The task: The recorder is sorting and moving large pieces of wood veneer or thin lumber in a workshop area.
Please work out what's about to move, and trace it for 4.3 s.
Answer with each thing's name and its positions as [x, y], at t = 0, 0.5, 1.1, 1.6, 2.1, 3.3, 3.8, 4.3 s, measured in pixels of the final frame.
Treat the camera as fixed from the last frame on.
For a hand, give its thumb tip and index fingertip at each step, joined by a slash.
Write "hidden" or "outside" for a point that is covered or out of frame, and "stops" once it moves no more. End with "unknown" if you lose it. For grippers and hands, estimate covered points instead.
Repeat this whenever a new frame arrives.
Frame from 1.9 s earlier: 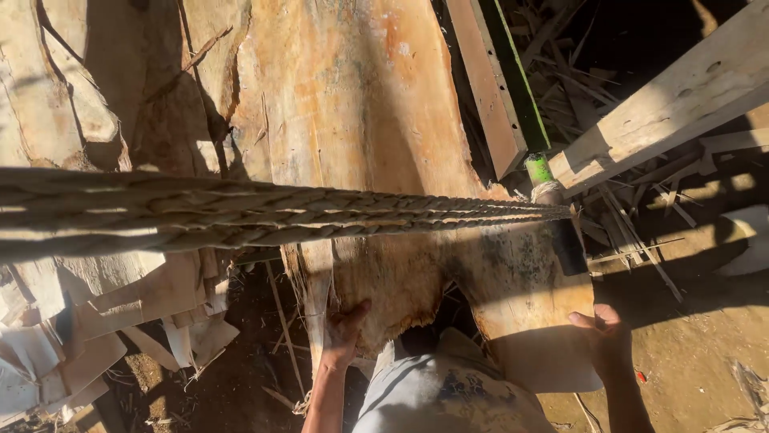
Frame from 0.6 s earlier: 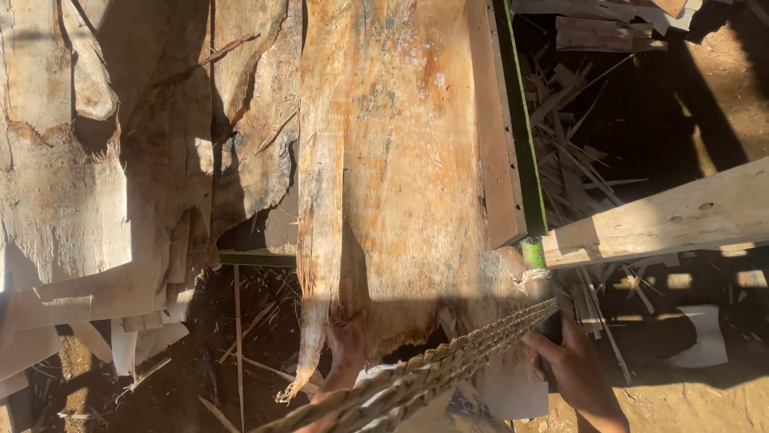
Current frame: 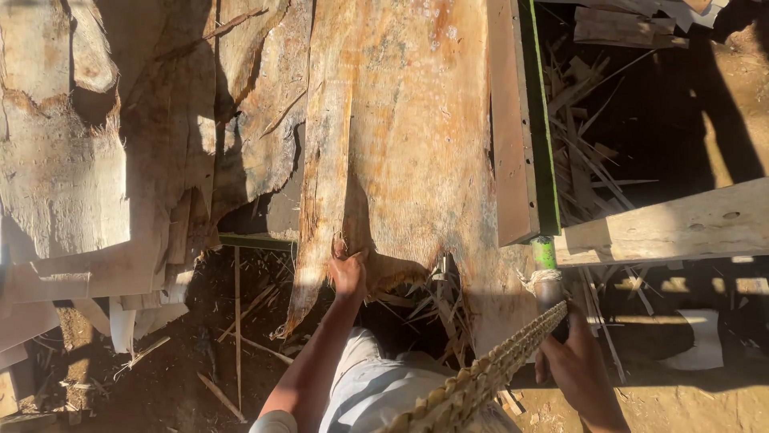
large orange-tan veneer sheet: [408, 120] [409, 124] [411, 134] [420, 158] [475, 187] stops
green cutter blade lever with black handle: [525, 126] [508, 149] [503, 162] [542, 197] [482, 173] stops
pale tapered veneer offcut: hidden hidden hidden hidden [517, 303] hidden [596, 147] [121, 105]
left hand: [360, 253]/[347, 237] [346, 232]/[347, 220] [364, 222]/[352, 212] [354, 220]/[366, 213] [455, 292]/[455, 292] [443, 312]/[443, 305] [385, 310]/[387, 283] [273, 278]/[257, 269]
right hand: [538, 328]/[545, 297] [498, 326]/[511, 309] [491, 314]/[499, 304] [532, 299]/[534, 298] [489, 337]/[501, 305] unknown

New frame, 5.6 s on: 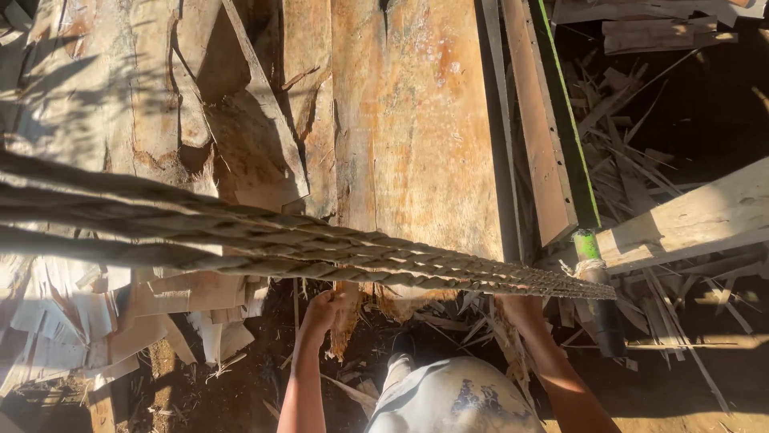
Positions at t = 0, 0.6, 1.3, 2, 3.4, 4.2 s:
large orange-tan veneer sheet: [415, 138] [419, 152] [412, 148] [373, 78] [262, 111] [316, 151]
left hand: [343, 298]/[343, 298] [341, 299]/[342, 300] [362, 279]/[368, 278] [293, 138]/[342, 126] [220, 201]/[225, 200] [349, 223]/[353, 223]
right hand: [507, 298]/[500, 292] [499, 285]/[505, 287] [459, 229]/[487, 237] [374, 204]/[385, 194] [397, 226]/[371, 198] [539, 281]/[537, 262]

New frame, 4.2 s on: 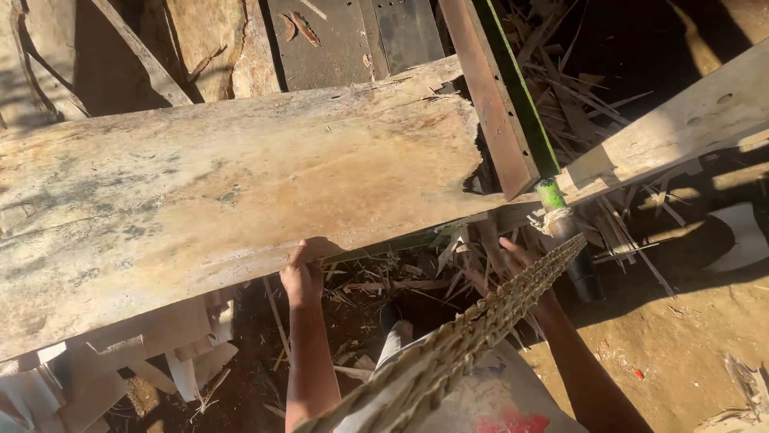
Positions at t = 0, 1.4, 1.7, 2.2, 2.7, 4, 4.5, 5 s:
large orange-tan veneer sheet: [228, 198] [257, 149] [258, 154] [262, 143] [263, 139] [244, 160] [257, 170] [272, 159]
green cutter blade lever with black handle: [502, 96] [496, 114] [491, 114] [495, 123] [498, 122] [498, 97] [503, 107] [488, 117]
left hand: [301, 244]/[306, 242] [316, 194]/[317, 194] [321, 195]/[322, 193] [314, 191]/[319, 196] [308, 197]/[314, 205] [539, 205]/[534, 219] [334, 203]/[325, 205] [336, 208]/[329, 212]
right hand: [508, 257]/[503, 238] [543, 267]/[553, 243] [534, 265]/[543, 247] [532, 267]/[546, 245] [535, 267]/[550, 246] [548, 261]/[548, 238] [553, 266]/[563, 246] [525, 269]/[530, 259]

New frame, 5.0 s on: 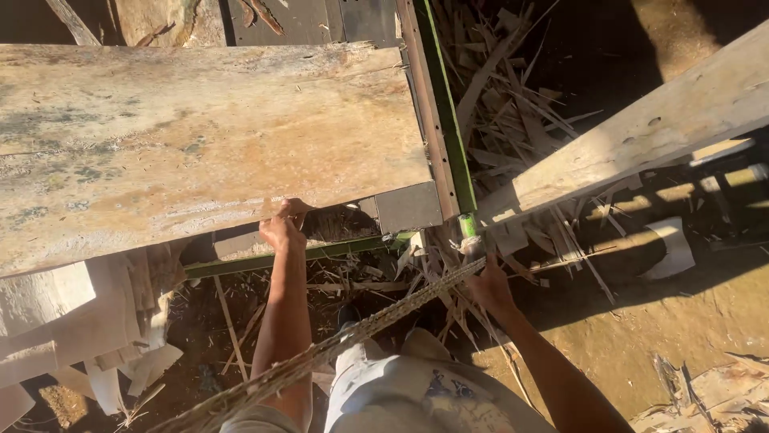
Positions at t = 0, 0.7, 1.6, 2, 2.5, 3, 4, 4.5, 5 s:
large orange-tan veneer sheet: [204, 138] [138, 194] [86, 338] outside [46, 163] [51, 257] outside outside [59, 69]
green cutter blade lever with black handle: [436, 114] [426, 77] stops
left hand: [285, 197]/[279, 201] [252, 252]/[250, 256] [69, 245]/[31, 222] outside outside outside [99, 273]/[109, 280] outside outside
right hand: [466, 266]/[473, 257] [502, 259]/[486, 247] [346, 334]/[343, 329] [314, 374]/[304, 362] [343, 260]/[328, 257] [361, 211]/[377, 197] [317, 202]/[295, 180] [294, 230]/[299, 222] [333, 173]/[335, 160]

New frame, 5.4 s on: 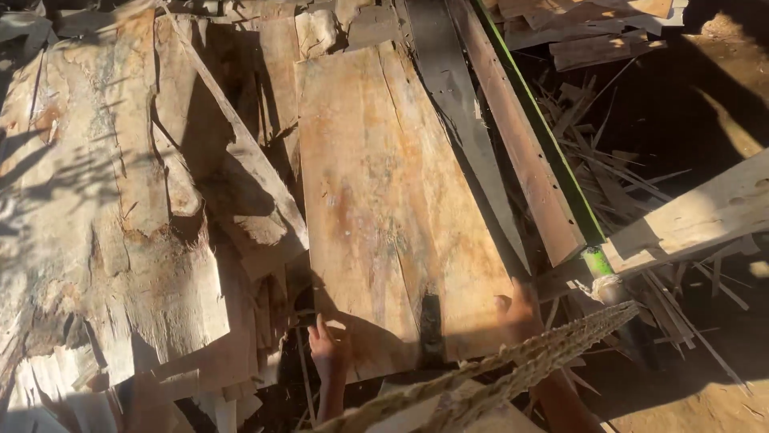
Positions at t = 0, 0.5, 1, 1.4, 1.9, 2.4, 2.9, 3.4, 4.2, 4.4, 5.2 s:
large orange-tan veneer sheet: [396, 210] [412, 233] [449, 219] [462, 218] [464, 207] [461, 198] [453, 200] [461, 191] [435, 202] [425, 194] [434, 172]
green cutter blade lever with black handle: [535, 138] [535, 138] [535, 138] [535, 138] [535, 138] [535, 138] [535, 138] [554, 184] [543, 175] stops
left hand: [351, 326]/[314, 310] [331, 335]/[319, 329] [378, 352]/[373, 341] [400, 359]/[395, 354] [408, 332]/[392, 319] [407, 335]/[398, 326] [429, 317]/[427, 313] [435, 319]/[433, 315] [391, 332]/[388, 326] [370, 319]/[367, 308] [380, 267]/[375, 257]
right hand: [498, 295]/[516, 276] [530, 319]/[530, 322] [573, 332]/[573, 330] [599, 330]/[602, 323] [621, 313]/[614, 298] [633, 309]/[632, 288] [630, 313]/[623, 301] [611, 350]/[605, 304] [613, 345]/[603, 304] [611, 342]/[605, 303] [609, 335]/[606, 305]

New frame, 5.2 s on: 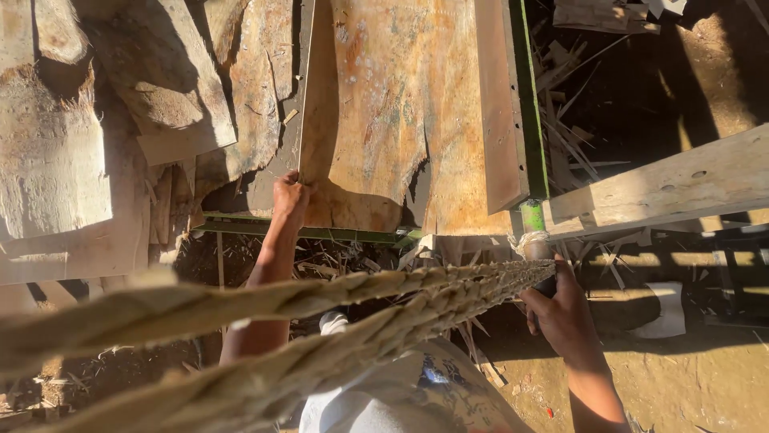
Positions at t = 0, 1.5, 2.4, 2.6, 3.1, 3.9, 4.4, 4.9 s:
large orange-tan veneer sheet: [396, 90] [379, 84] [367, 109] [350, 111] [276, 122] [255, 144] [256, 183] [233, 227]
green cutter blade lever with black handle: [513, 108] [505, 79] [501, 103] [501, 96] [504, 92] [477, 79] [497, 93] [495, 87]
left hand: [316, 186]/[313, 174] [309, 200]/[307, 188] [278, 228]/[287, 218] [231, 250]/[255, 210] [158, 185]/[158, 183] [229, 249]/[233, 249] [205, 275]/[209, 280] [130, 352]/[120, 337]
right hand: [523, 289]/[530, 261] [512, 281]/[513, 273] [514, 279]/[515, 260] [516, 281]/[514, 261] [522, 275]/[521, 256] [505, 256]/[510, 251] [523, 273]/[514, 263] [387, 215]/[370, 215]

